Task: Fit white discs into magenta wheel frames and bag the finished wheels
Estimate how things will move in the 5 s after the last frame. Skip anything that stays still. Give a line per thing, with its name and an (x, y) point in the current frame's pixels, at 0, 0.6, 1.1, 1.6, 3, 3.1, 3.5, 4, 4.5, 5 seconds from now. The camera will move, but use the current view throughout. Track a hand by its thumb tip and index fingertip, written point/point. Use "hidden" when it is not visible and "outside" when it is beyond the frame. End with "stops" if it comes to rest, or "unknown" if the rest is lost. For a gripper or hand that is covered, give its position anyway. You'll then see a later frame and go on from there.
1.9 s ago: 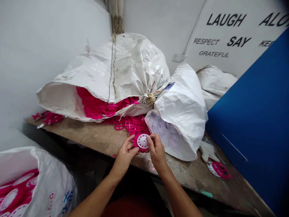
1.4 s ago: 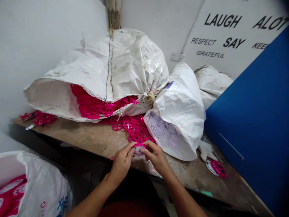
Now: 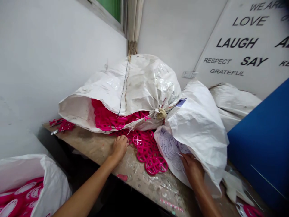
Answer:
magenta wheel frame: (135, 150) (145, 163) (144, 169) hidden hidden hidden hidden hidden hidden hidden
white perforated disc: hidden hidden hidden hidden (149, 178) (150, 178) (149, 171) hidden hidden hidden
magenta wheel frame: hidden hidden hidden hidden hidden hidden hidden hidden (145, 154) (146, 170)
white perforated disc: hidden hidden hidden hidden hidden hidden hidden hidden (173, 161) (146, 177)
left hand: (129, 144)/(129, 144) (143, 165)/(145, 159) (145, 173)/(143, 166) (100, 166)/(93, 150) (148, 171)/(152, 165) (148, 171)/(152, 165) (150, 176)/(148, 169) (116, 172)/(113, 156) (144, 160)/(144, 161) (144, 171)/(147, 166)
right hand: (181, 156)/(178, 155) (152, 166)/(147, 158) (148, 176)/(148, 163) (179, 155)/(180, 149) (154, 171)/(151, 168) (154, 171)/(150, 168) (151, 177)/(152, 167) (177, 166)/(178, 160) (178, 164)/(175, 158) (152, 171)/(147, 167)

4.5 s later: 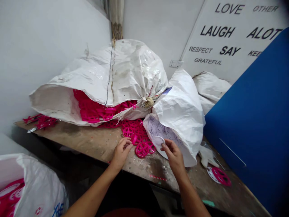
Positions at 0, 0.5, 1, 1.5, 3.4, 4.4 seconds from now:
magenta wheel frame: (133, 140) (134, 152) (133, 155) hidden hidden hidden
white perforated disc: (158, 142) (134, 158) (133, 156) hidden hidden hidden
magenta wheel frame: hidden hidden hidden hidden (142, 150) (134, 153)
left hand: (132, 145)/(133, 146) (132, 153)/(135, 149) (133, 161)/(133, 154) (106, 159)/(104, 147) (78, 157)/(75, 144) (132, 153)/(131, 153)
right hand: (162, 144)/(161, 139) (139, 153)/(135, 150) (137, 159)/(136, 152) (163, 135)/(162, 134) (160, 139)/(160, 135) (159, 142)/(159, 138)

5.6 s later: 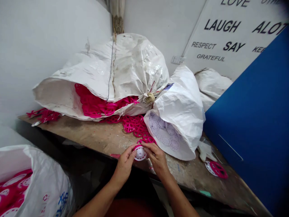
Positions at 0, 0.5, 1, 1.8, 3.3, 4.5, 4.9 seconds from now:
magenta wheel frame: hidden hidden hidden hidden (151, 143) (139, 147) (141, 149)
left hand: (138, 150)/(140, 145) (141, 154)/(139, 148) (109, 150)/(102, 136) (143, 151)/(142, 141) (137, 151)/(139, 146) (138, 148)/(141, 144) (141, 153)/(141, 145)
right hand: (145, 149)/(141, 145) (142, 154)/(142, 144) (165, 144)/(165, 138) (151, 142)/(150, 143) (174, 146)/(175, 141) (145, 149)/(141, 144) (146, 147)/(144, 145)

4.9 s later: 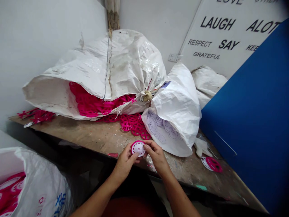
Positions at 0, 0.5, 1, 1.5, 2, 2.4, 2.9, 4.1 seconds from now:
magenta wheel frame: hidden (146, 135) (146, 135) (146, 135) (140, 145) (139, 148) hidden hidden
white perforated disc: hidden hidden hidden (160, 138) (140, 150) (139, 149) hidden hidden
magenta wheel frame: hidden hidden hidden hidden hidden hidden (135, 132) (138, 144)
left hand: (139, 151)/(139, 144) (139, 151)/(137, 146) (117, 147)/(115, 137) (144, 139)/(145, 140) (139, 147)/(142, 143) (139, 152)/(139, 146) (92, 148)/(77, 132) (138, 145)/(136, 138)
right hand: (144, 145)/(141, 144) (139, 152)/(139, 145) (163, 141)/(164, 136) (165, 139)/(163, 136) (145, 145)/(142, 143) (142, 150)/(142, 146) (161, 136)/(160, 133) (144, 145)/(143, 137)

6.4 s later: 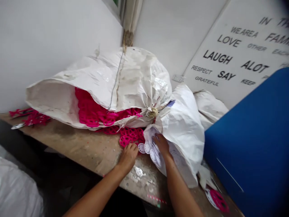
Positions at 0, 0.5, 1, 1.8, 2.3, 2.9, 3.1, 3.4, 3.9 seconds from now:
magenta wheel frame: hidden (129, 156) (128, 165) (126, 164) (132, 171) (133, 175) (134, 177) (136, 176) (2, 199)
white perforated disc: hidden hidden hidden (146, 158) (141, 164) (133, 179) (134, 185) (136, 178) (2, 202)
left hand: (135, 152)/(139, 152) (129, 162)/(129, 163) (123, 166)/(124, 160) (120, 167)/(121, 162) (127, 172)/(128, 164) (131, 177)/(133, 168) (132, 180)/(135, 171) (137, 185)/(136, 174) (66, 190)/(59, 164)
right hand: (155, 138)/(155, 136) (157, 162)/(154, 156) (145, 162)/(140, 158) (144, 162)/(145, 153) (146, 164)/(145, 158) (141, 175)/(136, 169) (139, 177)/(135, 173) (141, 179)/(140, 170) (150, 153)/(150, 150)

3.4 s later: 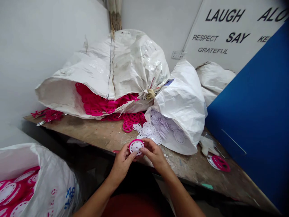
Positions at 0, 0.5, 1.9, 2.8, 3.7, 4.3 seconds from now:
magenta wheel frame: (136, 146) (38, 155) hidden hidden hidden hidden
white perforated disc: (136, 148) (38, 156) hidden hidden hidden hidden
magenta wheel frame: hidden (127, 127) (137, 138) hidden hidden hidden
magenta wheel frame: hidden hidden (127, 125) (127, 125) (137, 139) (139, 143)
white perforated disc: hidden hidden hidden (152, 142) (146, 137) (139, 145)
left hand: (137, 152)/(137, 145) (78, 152)/(71, 138) (133, 140)/(136, 136) (123, 135)/(125, 131) (133, 139)/(133, 138) (136, 146)/(137, 140)
right hand: (140, 147)/(139, 142) (149, 130)/(149, 127) (141, 137)/(137, 135) (160, 142)/(154, 136) (151, 137)/(151, 132) (145, 141)/(142, 140)

